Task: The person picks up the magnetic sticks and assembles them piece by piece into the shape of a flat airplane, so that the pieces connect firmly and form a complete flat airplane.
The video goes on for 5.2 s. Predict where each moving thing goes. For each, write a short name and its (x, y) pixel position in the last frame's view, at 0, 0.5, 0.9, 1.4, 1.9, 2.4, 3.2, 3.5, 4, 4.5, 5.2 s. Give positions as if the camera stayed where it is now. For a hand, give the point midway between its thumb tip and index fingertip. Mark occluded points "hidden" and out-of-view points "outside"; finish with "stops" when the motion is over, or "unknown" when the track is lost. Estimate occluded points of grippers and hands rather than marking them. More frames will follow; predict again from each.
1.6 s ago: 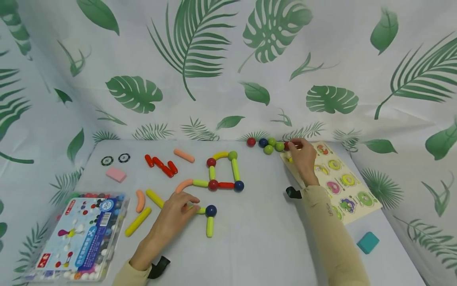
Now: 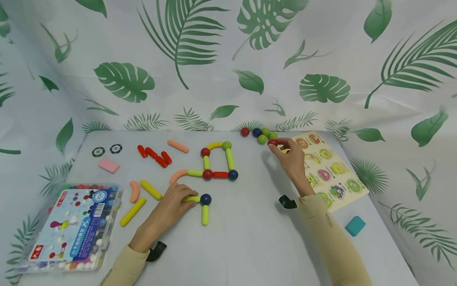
red magnetic ball: (273, 143) (232, 192) (213, 227) (209, 229) (208, 228) (207, 226) (200, 221) stops
magnetic stick and ball airplane frame: (208, 175) (208, 175) (208, 175) (208, 175) (208, 175) (208, 175) (203, 173) (201, 169) stops
left hand: (205, 199) (206, 198) (208, 195) (208, 196) (207, 196) (207, 197) (199, 195) (198, 191) (199, 191) (199, 191) (155, 178)
right hand: (280, 143) (241, 191) (221, 226) (216, 229) (216, 227) (221, 220) (237, 173) (235, 169) (235, 168) (236, 165) (228, 158)

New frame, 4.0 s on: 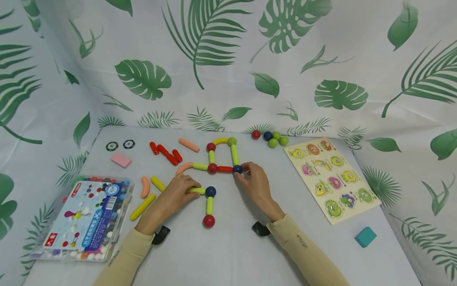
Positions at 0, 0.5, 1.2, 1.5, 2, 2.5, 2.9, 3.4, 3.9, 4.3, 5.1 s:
curved peach magnetic stick: (146, 188) (146, 188) (146, 187) (146, 186) (147, 179) (217, 189) (238, 209) (234, 210) (234, 209) (231, 224) (222, 233)
left hand: (208, 191) (208, 191) (166, 176) (156, 181) (157, 178) (225, 192) (247, 209) (218, 190) (216, 218) stops
right hand: (245, 170) (246, 168) (239, 159) (243, 159) (250, 161) (259, 164) (263, 169) (251, 191) (242, 211) (240, 225) (231, 234)

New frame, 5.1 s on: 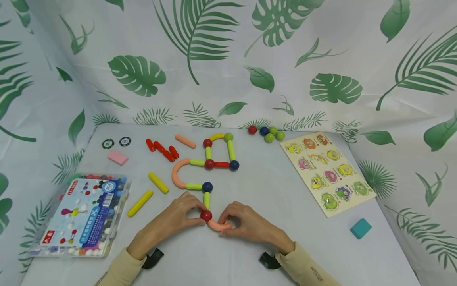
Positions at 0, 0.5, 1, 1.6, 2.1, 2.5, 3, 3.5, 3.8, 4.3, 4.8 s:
green magnetic ball: (270, 138) (270, 138) (270, 138) (269, 138) (267, 148) (256, 174) (241, 213) (237, 219) stops
left hand: (213, 216) (213, 217) (222, 221) (228, 225) (228, 229) (228, 228) (228, 227) (228, 227) (229, 227) (229, 227) (216, 212)
right hand: (227, 228) (234, 217) (272, 146) (275, 136) (274, 148) (264, 174) (250, 213) (245, 220) stops

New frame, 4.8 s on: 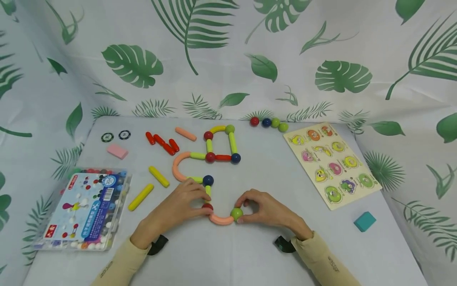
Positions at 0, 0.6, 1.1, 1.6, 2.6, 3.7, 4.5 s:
long yellow magnetic stick: (159, 176) (161, 179) (159, 177) (179, 173) (233, 191) (237, 188) (236, 193)
left hand: (217, 207) (169, 170) (167, 176) (188, 175) (234, 194) (244, 216) (243, 216)
right hand: (245, 214) (246, 209) (247, 207) (253, 199) (252, 188) (244, 186) (245, 191)

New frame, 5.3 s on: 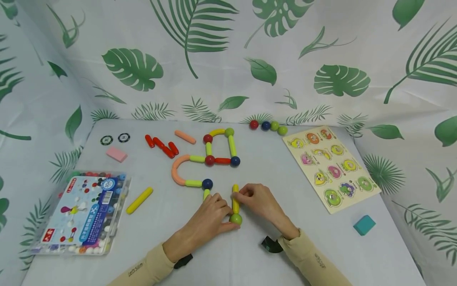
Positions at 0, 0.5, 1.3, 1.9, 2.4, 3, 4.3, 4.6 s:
green magnetic ball: (236, 220) (237, 221) (228, 226) stops
green magnetic ball: (283, 130) (283, 130) (282, 130) (262, 156) (241, 177) (238, 183) (234, 186) (234, 186)
left hand: (242, 222) (242, 223) (242, 208) (241, 210) (242, 211) (242, 212) (200, 161) (197, 159)
right hand: (245, 196) (282, 147) (289, 130) (270, 155) (251, 176) (246, 181) (249, 163) (241, 161)

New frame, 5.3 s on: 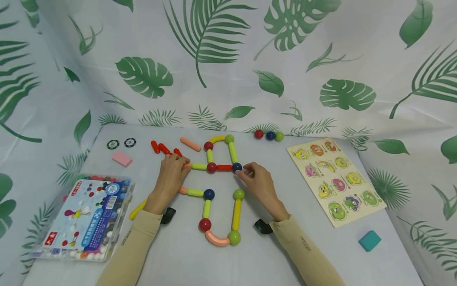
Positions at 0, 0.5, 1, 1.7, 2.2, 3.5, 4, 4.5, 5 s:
short red magnetic stick: (178, 153) (178, 153) (186, 156) (197, 160) (225, 195) (222, 195) stops
left hand: (199, 165) (225, 193) (193, 158) (203, 166) (230, 196) (226, 196) (220, 169) (218, 165) (201, 165)
right hand: (247, 172) (243, 191) (243, 188) (244, 193) (245, 194) (242, 195) (248, 167) (244, 172) (244, 171)

